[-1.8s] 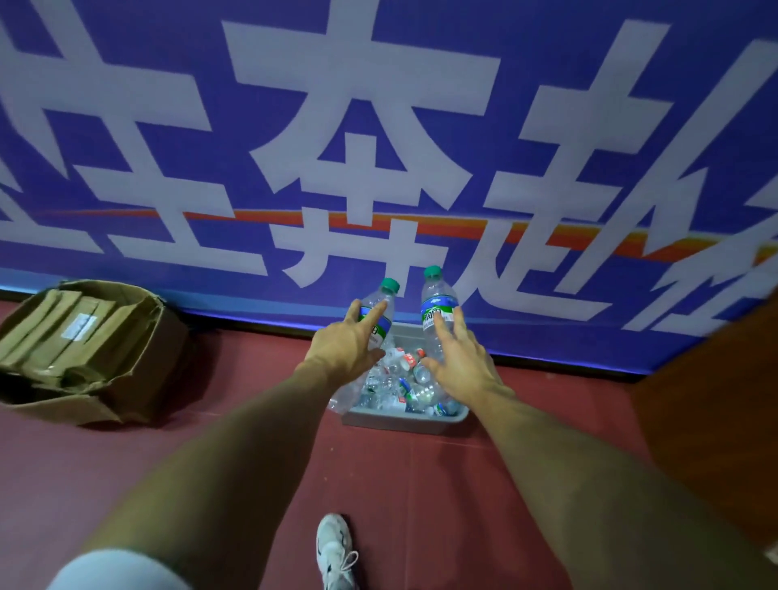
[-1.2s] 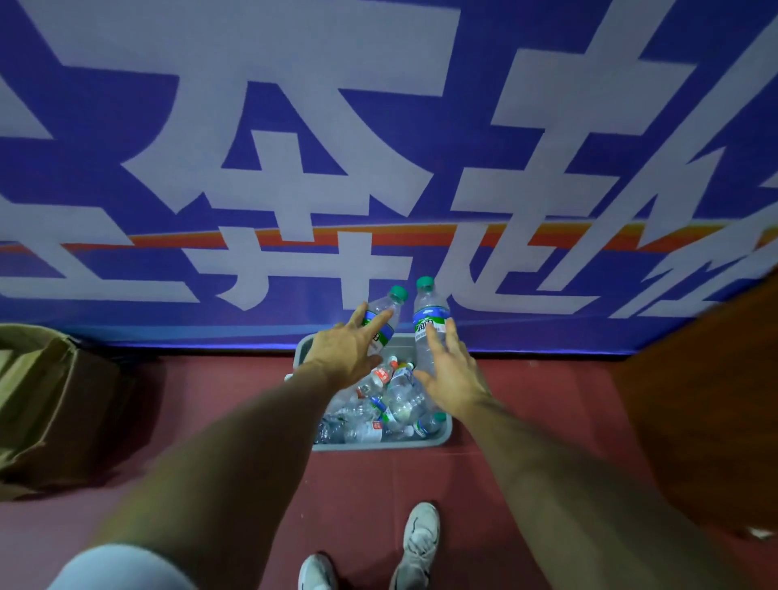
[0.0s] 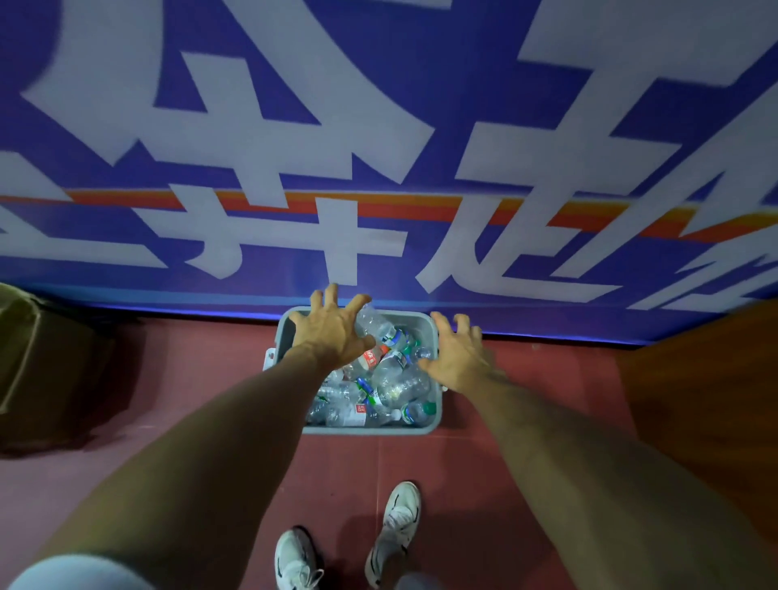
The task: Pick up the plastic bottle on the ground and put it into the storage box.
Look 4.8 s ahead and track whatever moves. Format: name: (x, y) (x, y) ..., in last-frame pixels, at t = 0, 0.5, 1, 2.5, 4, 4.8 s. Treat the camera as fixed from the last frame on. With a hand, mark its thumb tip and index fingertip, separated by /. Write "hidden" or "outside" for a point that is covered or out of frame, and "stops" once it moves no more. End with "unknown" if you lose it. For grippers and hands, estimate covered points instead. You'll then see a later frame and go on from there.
left hand: (375, 336)/(366, 293) (268, 302)/(251, 248) outside unknown
right hand: (417, 358)/(435, 309) (323, 303)/(329, 245) outside unknown

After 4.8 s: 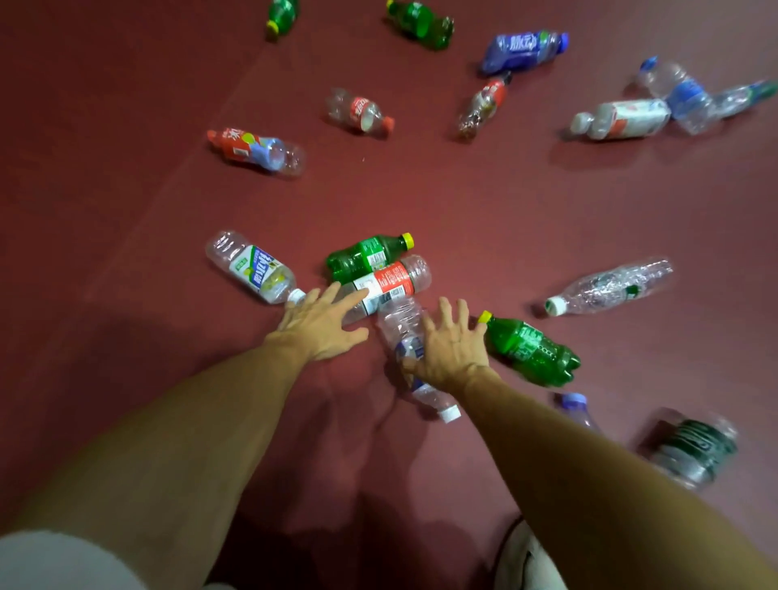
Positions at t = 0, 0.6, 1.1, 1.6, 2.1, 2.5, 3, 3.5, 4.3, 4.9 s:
clear water bottle with red cap and red-white label: (379, 290) (376, 291) (363, 328) (366, 334) (358, 280) outside hidden hidden hidden hidden
clear ribbed bottle with white cap and blue-white label: (415, 355) (443, 329) (427, 340) (429, 350) (448, 314) hidden hidden hidden hidden hidden
left hand: (367, 326)/(364, 283) (386, 327)/(394, 277) (373, 363)/(368, 320) (377, 359)/(383, 303) (357, 304)/(375, 222) unknown
right hand: (401, 356)/(425, 307) (434, 350)/(436, 296) (422, 349)/(409, 291) (418, 368)/(412, 297) (425, 306)/(427, 236) unknown

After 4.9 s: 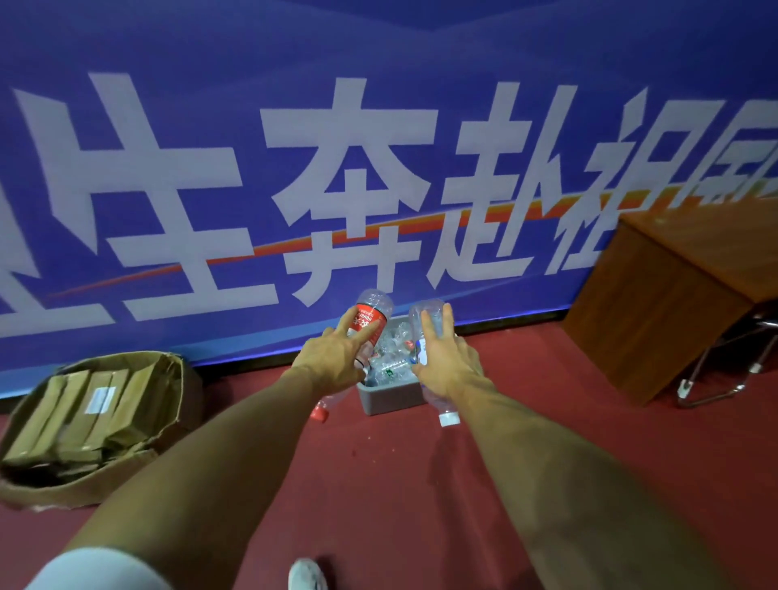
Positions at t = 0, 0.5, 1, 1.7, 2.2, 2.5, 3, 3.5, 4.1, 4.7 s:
clear water bottle with red cap and red-white label: (356, 343) (356, 279) (362, 295) (368, 344) (368, 344) (368, 344) hidden hidden hidden hidden
clear ribbed bottle with white cap and blue-white label: (435, 359) (409, 289) (402, 295) (381, 341) (381, 341) (381, 341) hidden hidden hidden hidden
left hand: (366, 364)/(377, 315) (359, 274)/(368, 242) (372, 285)/(374, 262) (377, 314)/(373, 298) (387, 259)/(386, 245) (414, 240)/(421, 222) (539, 330)/(570, 305) outside unknown
right hand: (417, 365)/(426, 308) (388, 277)/(399, 241) (390, 283)/(395, 259) (395, 312)/(405, 294) (405, 263)/(416, 250) (437, 250)/(458, 233) (572, 372)/(628, 363) unknown

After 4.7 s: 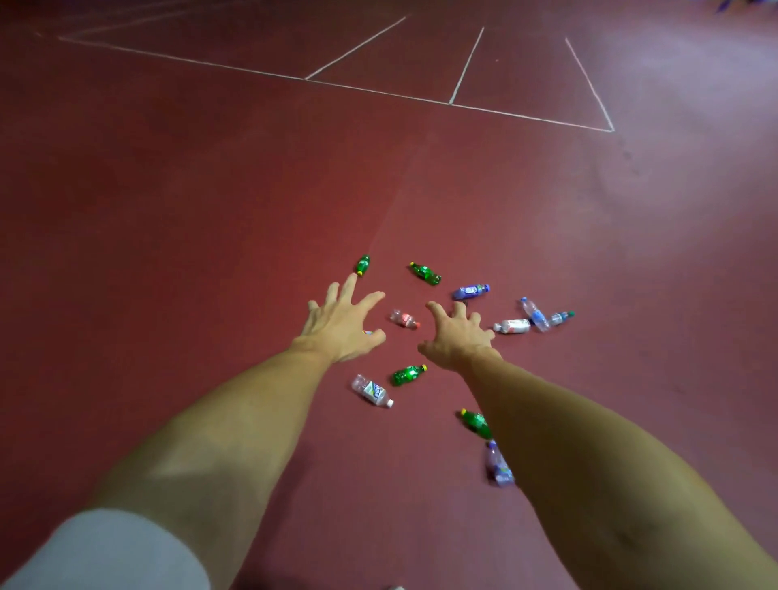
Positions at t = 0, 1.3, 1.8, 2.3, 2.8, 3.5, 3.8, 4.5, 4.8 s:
clear bottle with white cap and blue-green-yellow label: (372, 392) (372, 392) (372, 392) (369, 393) (367, 386) (368, 385) (364, 361) (331, 261) (288, 266)
green soda bottle with yellow cap: (408, 375) (408, 375) (408, 375) (406, 374) (402, 372) (401, 375) (400, 351) (375, 236) (332, 222)
left hand: (380, 330)/(380, 290) (399, 321)/(395, 305) (383, 387)/(381, 372) (379, 402)/(379, 382) (384, 388)/(380, 376) (375, 390)/(376, 367) (373, 364)/(367, 341) (345, 258)/(326, 229) (306, 257)/(273, 226)
right hand: (421, 344)/(430, 303) (412, 319)/(412, 298) (397, 377)/(393, 359) (394, 381)/(390, 365) (397, 373)/(390, 358) (403, 377)/(389, 362) (401, 356)/(387, 338) (373, 244)/(352, 221) (333, 234)/(301, 209)

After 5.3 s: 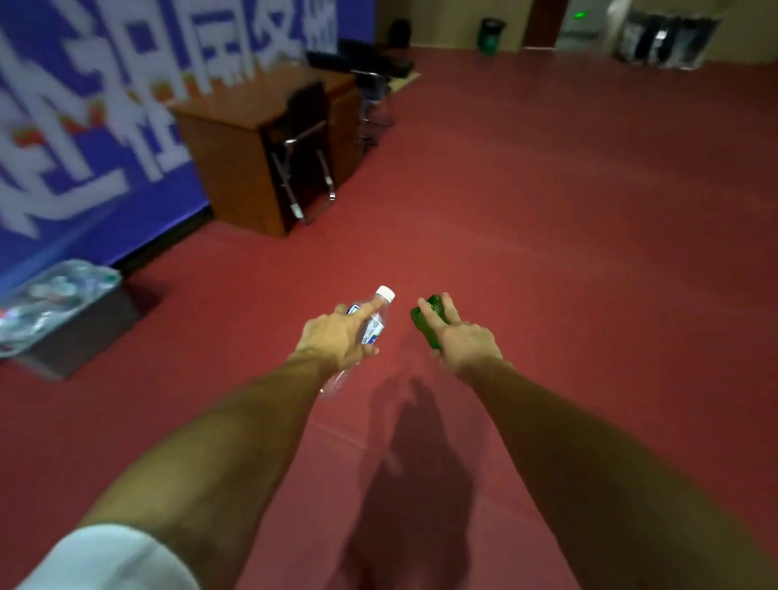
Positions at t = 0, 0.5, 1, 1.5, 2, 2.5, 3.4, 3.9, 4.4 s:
clear bottle with white cap and blue-green-yellow label: (359, 337) (139, 285) (35, 227) outside outside (26, 281) (62, 300) (62, 300) hidden
green soda bottle with yellow cap: (441, 333) (216, 253) (109, 189) (8, 171) outside (59, 257) (77, 282) stops
left hand: (379, 343)/(382, 291) (162, 282)/(148, 244) (50, 214)/(24, 191) outside outside (34, 268)/(12, 264) (44, 279)/(26, 274) outside outside
right hand: (438, 344)/(423, 296) (217, 263)/(189, 227) (112, 199)/(71, 173) (16, 180)/outside outside (56, 263)/(42, 248) (62, 278)/(60, 264) outside (24, 142)/(43, 128)

